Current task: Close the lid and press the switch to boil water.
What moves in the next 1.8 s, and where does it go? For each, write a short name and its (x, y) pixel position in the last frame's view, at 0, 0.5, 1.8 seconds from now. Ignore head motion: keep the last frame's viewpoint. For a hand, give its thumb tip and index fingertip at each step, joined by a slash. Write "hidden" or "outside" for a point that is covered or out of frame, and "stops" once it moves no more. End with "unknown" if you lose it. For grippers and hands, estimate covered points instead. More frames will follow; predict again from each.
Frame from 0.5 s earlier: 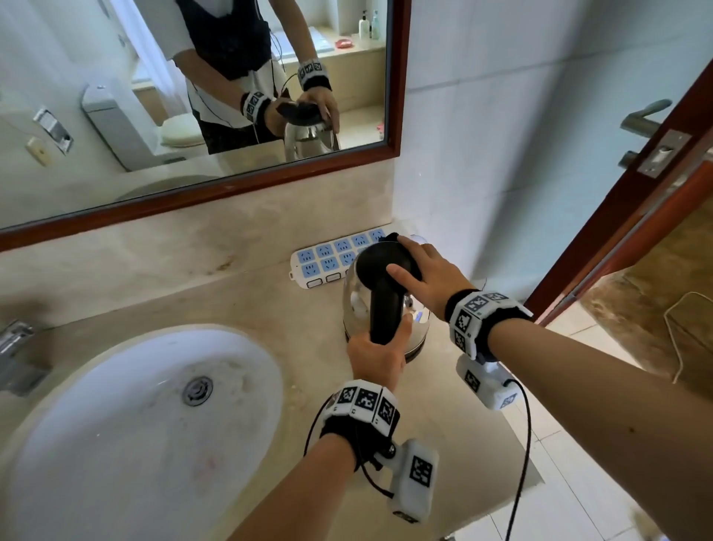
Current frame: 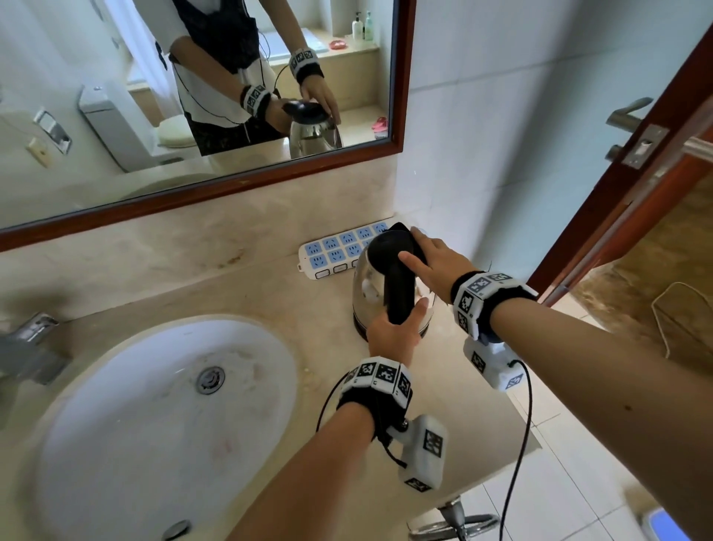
left hand: (425, 298)/(418, 321) (419, 324)/(406, 250) (414, 331)/(415, 250)
right hand: (403, 252)/(412, 225) (422, 291)/(418, 244) (415, 376)/(387, 343)

